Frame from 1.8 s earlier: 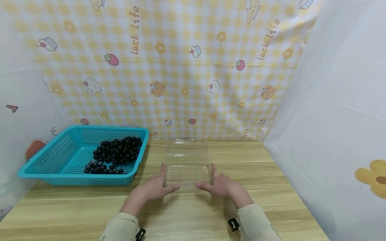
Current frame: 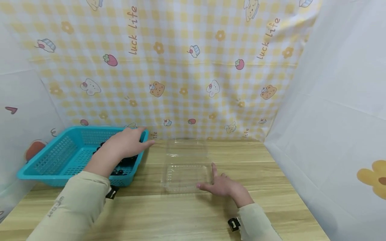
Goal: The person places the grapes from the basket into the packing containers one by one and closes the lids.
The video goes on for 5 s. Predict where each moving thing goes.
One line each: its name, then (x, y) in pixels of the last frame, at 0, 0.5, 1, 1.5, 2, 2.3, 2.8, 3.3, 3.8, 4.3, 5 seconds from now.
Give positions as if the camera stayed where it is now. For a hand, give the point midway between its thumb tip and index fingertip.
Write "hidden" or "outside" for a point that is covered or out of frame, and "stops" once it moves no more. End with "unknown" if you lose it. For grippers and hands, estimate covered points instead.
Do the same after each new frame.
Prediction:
large bunch of black grapes: (124, 160) (124, 160) (124, 160) (129, 147) (129, 146) (132, 147) (132, 147) (132, 147) (129, 139) (125, 134) (125, 129)
left hand: (147, 135) (130, 130) (123, 137) (120, 144) (120, 144) (120, 144) (120, 147) (119, 152) (116, 139) (115, 132) (122, 123)

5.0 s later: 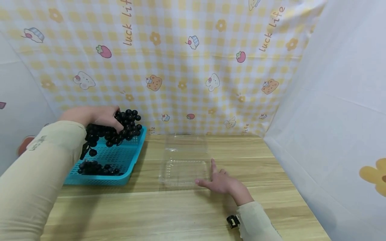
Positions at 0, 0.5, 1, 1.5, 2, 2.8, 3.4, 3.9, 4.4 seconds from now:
large bunch of black grapes: (114, 130) (135, 126) (166, 128) (183, 143) (188, 146) (196, 153) (197, 156) (195, 162) (195, 162)
left hand: (117, 119) (142, 113) (172, 113) (192, 127) (195, 131) (199, 143) (198, 145) (200, 154) (197, 158)

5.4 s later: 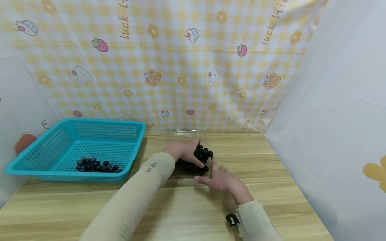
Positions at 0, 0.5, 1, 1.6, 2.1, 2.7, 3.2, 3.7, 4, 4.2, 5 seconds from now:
large bunch of black grapes: (192, 162) (190, 163) (190, 161) (191, 159) (193, 160) (193, 163) (194, 160) (190, 153) (191, 158) stops
left hand: (199, 152) (197, 149) (183, 159) (182, 153) (193, 154) (200, 159) (199, 158) (193, 147) (195, 152) (195, 152) (189, 153)

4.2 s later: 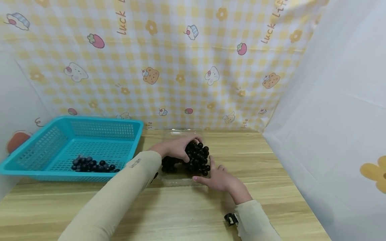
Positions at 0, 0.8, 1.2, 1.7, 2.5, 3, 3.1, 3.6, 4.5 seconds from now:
left hand: (193, 152) (188, 152) (188, 155) (187, 157) (174, 152) (170, 154) (169, 154) (165, 148) (131, 133)

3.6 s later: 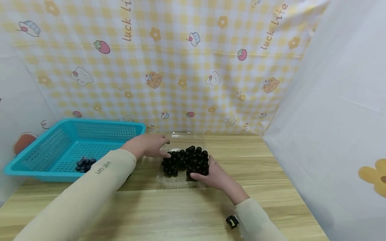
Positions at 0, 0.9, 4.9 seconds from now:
left hand: (168, 150) (134, 136) unknown

